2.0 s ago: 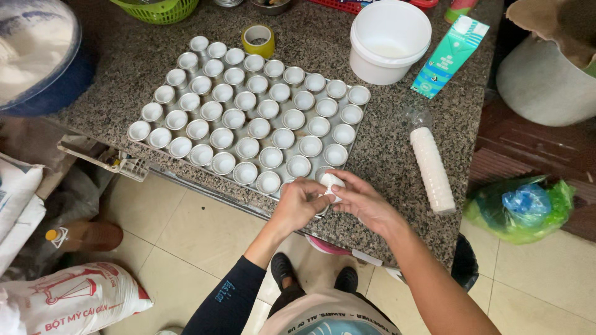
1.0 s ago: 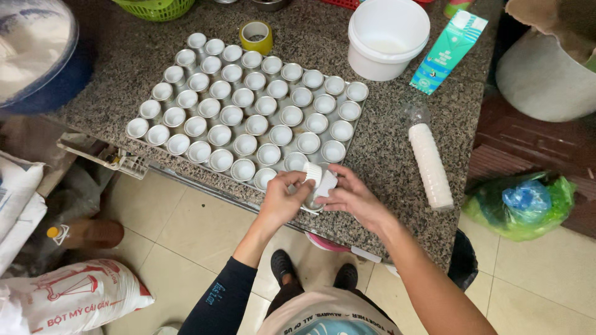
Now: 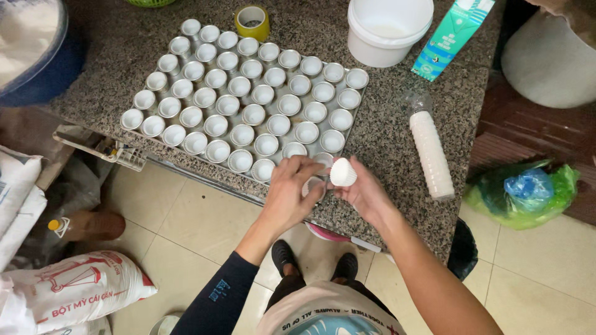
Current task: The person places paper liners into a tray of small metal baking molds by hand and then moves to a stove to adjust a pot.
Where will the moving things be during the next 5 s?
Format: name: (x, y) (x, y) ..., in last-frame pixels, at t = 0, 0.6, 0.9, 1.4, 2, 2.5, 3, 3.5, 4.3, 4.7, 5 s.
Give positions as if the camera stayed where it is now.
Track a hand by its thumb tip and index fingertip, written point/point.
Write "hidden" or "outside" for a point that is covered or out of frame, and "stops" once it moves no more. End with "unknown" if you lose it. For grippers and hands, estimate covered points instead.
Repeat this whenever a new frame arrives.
small stack of white paper liners: (343, 173) (356, 176) (354, 178) (356, 179) (357, 181) (359, 174) (347, 171) (445, 117) hidden hidden hidden
long plastic sleeve of paper liners: (430, 153) (430, 153) (430, 153) (430, 153) (430, 153) (430, 153) (426, 160) (511, 179) outside hidden hidden
left hand: (323, 191)/(325, 171) (305, 206)/(310, 193) (302, 200)/(300, 194) (302, 209)/(308, 195) (305, 205)/(308, 201) (363, 193)/(359, 178) (349, 180)/(342, 175) (438, 134)/(435, 123) unknown
right hand: (353, 157)/(332, 159) (369, 164)/(351, 164) (365, 166)/(348, 166) (367, 167)/(349, 167) (370, 170)/(350, 170) (371, 166)/(358, 162) (406, 165)/(438, 143) (490, 189)/(527, 167) outside unknown

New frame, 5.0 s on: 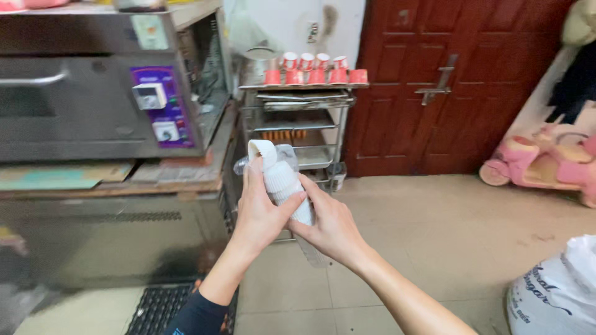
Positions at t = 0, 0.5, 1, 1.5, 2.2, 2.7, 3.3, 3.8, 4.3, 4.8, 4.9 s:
small stack of white paper liners: (262, 153) (318, 58) (316, 10) (280, 3) hidden hidden outside (208, 25) (218, 38) hidden hidden
long plastic sleeve of paper liners: (295, 207) (340, 98) (325, 45) (278, 42) outside outside (205, 34) (211, 47) (219, 48) hidden hidden
left hand: (302, 195)/(263, 152) (342, 82)/(327, 60) (331, 33)/(318, 9) (280, 27)/(267, 6) outside outside outside (202, 5)/(184, 19) (202, 24)/(174, 8) (303, 72)/(297, 52) (311, 85)/(309, 63)
right hand: (285, 221)/(295, 172) (367, 132)/(382, 104) (371, 69)/(374, 51) (315, 53)/(307, 38) (240, 35)/(232, 19) (225, 49)/(224, 46) (228, 41)/(222, 41) (231, 51)/(224, 52) (236, 60)/(228, 67) (283, 53)/(284, 61) (284, 56)/(294, 69)

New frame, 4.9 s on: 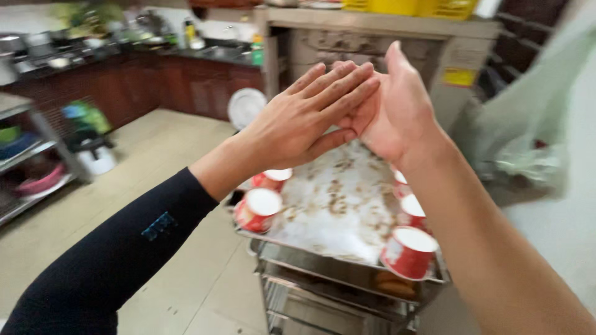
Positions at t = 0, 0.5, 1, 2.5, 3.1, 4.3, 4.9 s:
small steel pot with melted butter: hidden (79, 20) (79, 20) (79, 20) (79, 20) (79, 20) (99, 22)
left hand: (353, 137)/(373, 78) outside outside (103, 35)/(100, 37) (107, 4)/(105, 7) (80, 14)/(71, 15) (76, 8)/(75, 10)
right hand: (397, 43)/(340, 64) (94, 134)/(95, 135) (90, 144)/(93, 154) (136, 13)/(132, 21) outside (108, 9)/(110, 12) (113, 10)/(114, 14)

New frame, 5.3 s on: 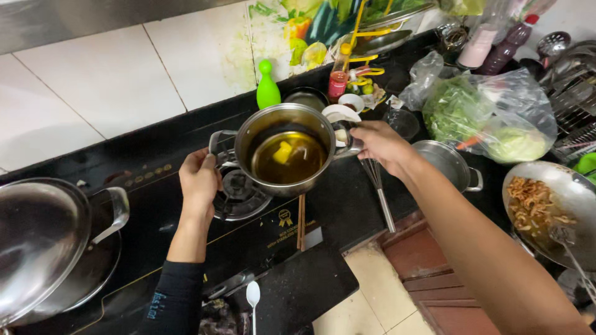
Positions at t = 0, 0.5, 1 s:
small steel pot with melted butter: (285, 150) (257, 159) (254, 156)
left hand: (210, 155)/(216, 150) (202, 170)/(201, 167) (223, 194)/(195, 183)
right hand: (351, 130)/(345, 133) (313, 136)/(306, 137) (322, 128)/(322, 124)

